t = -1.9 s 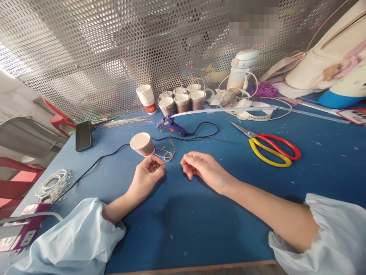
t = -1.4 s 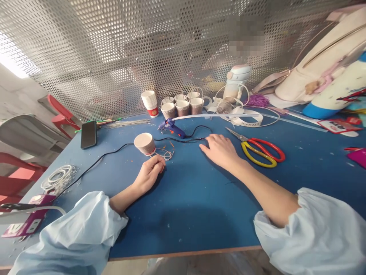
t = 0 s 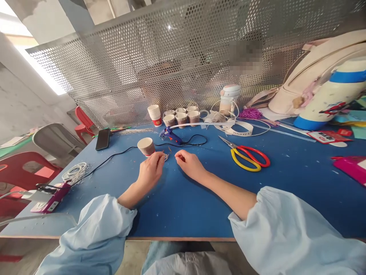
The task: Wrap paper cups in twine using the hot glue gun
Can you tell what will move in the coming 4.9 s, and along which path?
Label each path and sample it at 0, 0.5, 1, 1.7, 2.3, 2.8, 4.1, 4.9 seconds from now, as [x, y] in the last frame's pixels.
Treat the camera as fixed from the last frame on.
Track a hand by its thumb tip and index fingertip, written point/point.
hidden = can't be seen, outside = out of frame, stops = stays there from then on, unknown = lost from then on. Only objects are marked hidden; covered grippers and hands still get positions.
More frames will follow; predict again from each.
left hand: [162, 156]/[164, 157] [169, 162]/[170, 164] [168, 177]/[168, 181] [150, 182]/[151, 185] [142, 190]/[149, 191] [130, 182]/[129, 167] [144, 165]/[145, 157] [127, 146]/[129, 146]
right hand: [178, 159]/[174, 159] [177, 159]/[174, 160] [185, 212]/[185, 180] [160, 198]/[159, 176] [171, 196]/[177, 168] [151, 159]/[148, 160] [166, 179]/[167, 180] [169, 172]/[168, 175]

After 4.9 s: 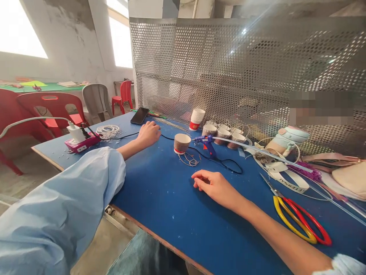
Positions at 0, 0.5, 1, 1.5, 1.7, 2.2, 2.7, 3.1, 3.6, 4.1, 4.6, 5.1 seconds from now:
twine-wrapped paper cup with red band: [182, 144] [181, 139] [197, 152] [195, 154] [195, 156] [189, 153] [189, 153] [188, 152] [196, 161] [199, 164] stops
blue hot glue gun: [206, 142] [206, 142] [206, 142] [206, 142] [206, 142] [206, 142] [207, 142] [217, 144] [238, 191] [230, 190] [230, 192] [237, 189]
left hand: [161, 132]/[161, 133] [183, 150]/[190, 143] [192, 157]/[193, 155] [194, 159]/[192, 156] [198, 163]/[193, 157] [192, 160]/[187, 154] [189, 159]/[188, 154] [188, 158]/[189, 154] [193, 169]/[197, 164] [196, 174]/[202, 168] [195, 175]/[200, 169] [193, 176]/[198, 170]
right hand: [196, 180]/[191, 181] [202, 172]/[198, 172] [200, 168]/[204, 163] [199, 174]/[197, 173] [196, 178]/[193, 176] [210, 205]/[206, 199] [204, 148]/[207, 147] [212, 151]/[211, 155] [228, 196]/[232, 201] [224, 197]/[227, 201] [224, 199]/[228, 202] [228, 196]/[234, 204]

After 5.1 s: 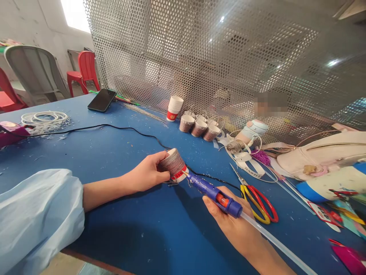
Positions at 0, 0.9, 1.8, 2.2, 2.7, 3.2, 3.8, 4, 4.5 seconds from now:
twine-wrapped paper cup with red band: [174, 165] [175, 166] [176, 169] [172, 158] [169, 154] [173, 152] [178, 165] [178, 170] [178, 173]
blue hot glue gun: [215, 195] [221, 196] [228, 186] [214, 170] [215, 174] stops
left hand: [168, 175]/[174, 168] [167, 177]/[172, 170] [168, 178]/[172, 169] [170, 167]/[172, 159] [167, 162]/[170, 153] [166, 165]/[173, 158] [170, 175]/[178, 169] [170, 178]/[178, 172] [170, 180]/[178, 174]
right hand: [204, 197]/[209, 203] [209, 196]/[213, 205] [214, 184]/[221, 204] [209, 170]/[208, 177] [214, 193]/[227, 207] [178, 172]/[177, 168] [189, 174]/[186, 178] [190, 173]/[188, 177] [192, 173]/[189, 179]

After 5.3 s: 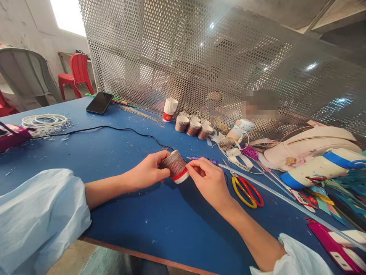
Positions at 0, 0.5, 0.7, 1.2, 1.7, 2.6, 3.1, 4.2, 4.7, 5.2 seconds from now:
twine-wrapped paper cup with red band: [177, 167] [177, 166] [176, 167] [176, 169] [174, 170] [178, 161] [172, 160] [169, 158] [160, 146] [165, 153]
left hand: [169, 173]/[175, 167] [167, 174]/[172, 168] [168, 174]/[172, 169] [171, 167]/[168, 171] [173, 163]/[168, 169] [172, 170]/[177, 164] [173, 166]/[176, 163] [173, 160]/[172, 158] [163, 146]/[163, 143] [168, 152]/[167, 150]
right hand: [190, 165]/[188, 170] [189, 166]/[188, 170] [188, 167]/[187, 170] [186, 168]/[187, 172] [183, 168]/[186, 173] [182, 176]/[185, 156] [182, 172]/[184, 160] [177, 184]/[172, 179] [193, 184]/[193, 191] [207, 174]/[210, 172]

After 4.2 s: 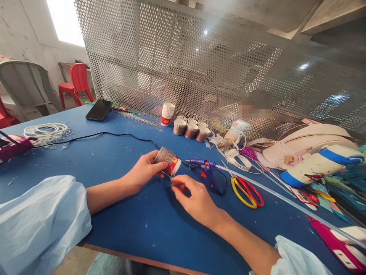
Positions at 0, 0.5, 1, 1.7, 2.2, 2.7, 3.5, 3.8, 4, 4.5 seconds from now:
twine-wrapped paper cup with red band: [168, 161] [159, 150] [164, 156] [167, 160] stops
blue hot glue gun: [205, 167] [205, 167] [206, 166] [203, 168] [204, 170] [203, 174] [206, 176] [205, 177] [207, 177] [209, 178]
left hand: [171, 164]/[170, 162] [162, 150]/[162, 147] [167, 156]/[165, 153] [171, 161]/[169, 159] [171, 163]/[169, 161] [171, 164]/[169, 163] [167, 163]/[167, 161] stops
right hand: [176, 187]/[172, 182] [192, 186]/[192, 193] [206, 176]/[209, 174] [195, 171]/[196, 176] [195, 174]/[192, 185] [192, 182]/[192, 188] [193, 184]/[195, 190] stops

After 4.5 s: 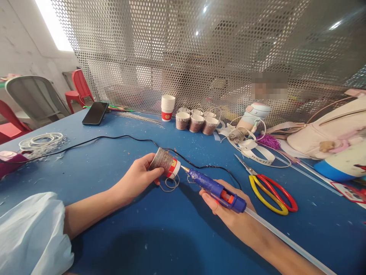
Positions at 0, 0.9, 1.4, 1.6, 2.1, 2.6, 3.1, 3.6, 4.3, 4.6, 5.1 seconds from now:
blue hot glue gun: [218, 192] [215, 182] [219, 185] [217, 187] [220, 186] [221, 186] [223, 181] [216, 185] [210, 194] [211, 195] [205, 201]
left hand: [167, 169]/[168, 165] [164, 168]/[167, 162] [164, 174]/[169, 164] [165, 174]/[170, 164] [165, 171]/[168, 163] [165, 172]/[168, 164] [166, 170]/[168, 162] [164, 172]/[167, 163] [167, 175]/[171, 167] stops
right hand: [203, 192]/[204, 196] [205, 190]/[202, 196] [206, 189]/[208, 197] [204, 190]/[208, 197] [206, 191]/[207, 195] [207, 189]/[207, 192] [210, 184]/[210, 189] [204, 188]/[206, 196] [199, 197]/[208, 206] [199, 197]/[207, 205] [198, 203]/[206, 210]

